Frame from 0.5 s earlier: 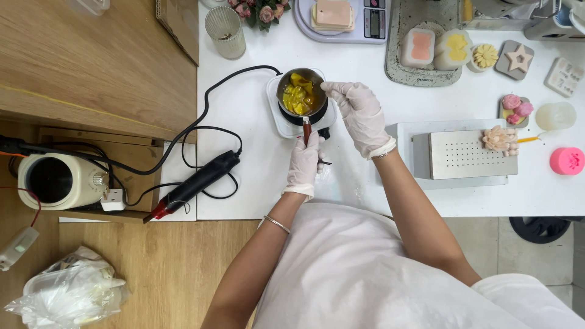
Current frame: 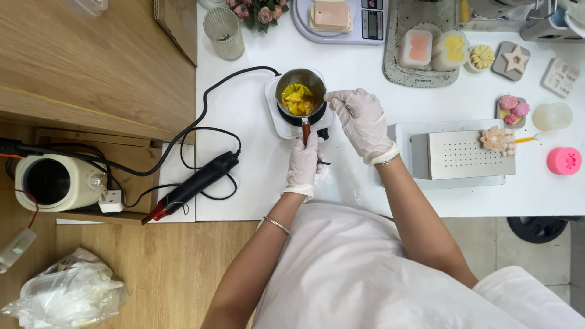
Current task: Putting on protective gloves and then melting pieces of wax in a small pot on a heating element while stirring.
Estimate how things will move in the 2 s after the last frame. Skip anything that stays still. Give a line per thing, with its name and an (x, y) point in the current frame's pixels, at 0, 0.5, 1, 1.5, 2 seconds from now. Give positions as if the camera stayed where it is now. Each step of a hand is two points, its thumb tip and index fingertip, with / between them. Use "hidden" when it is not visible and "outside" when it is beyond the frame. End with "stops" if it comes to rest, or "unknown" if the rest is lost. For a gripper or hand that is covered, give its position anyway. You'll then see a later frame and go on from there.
thin metal stirring spoon: (317, 100) (315, 96) (319, 87) (322, 97) (327, 93)
left hand: (314, 132)/(321, 141) (314, 133)/(321, 141) (315, 133)/(321, 141) (314, 134)/(321, 143) (264, 152)/(259, 150)
right hand: (334, 101)/(328, 98) (332, 97)/(325, 92) (335, 95)/(327, 89) (340, 93)/(332, 90) (350, 92)/(339, 91)

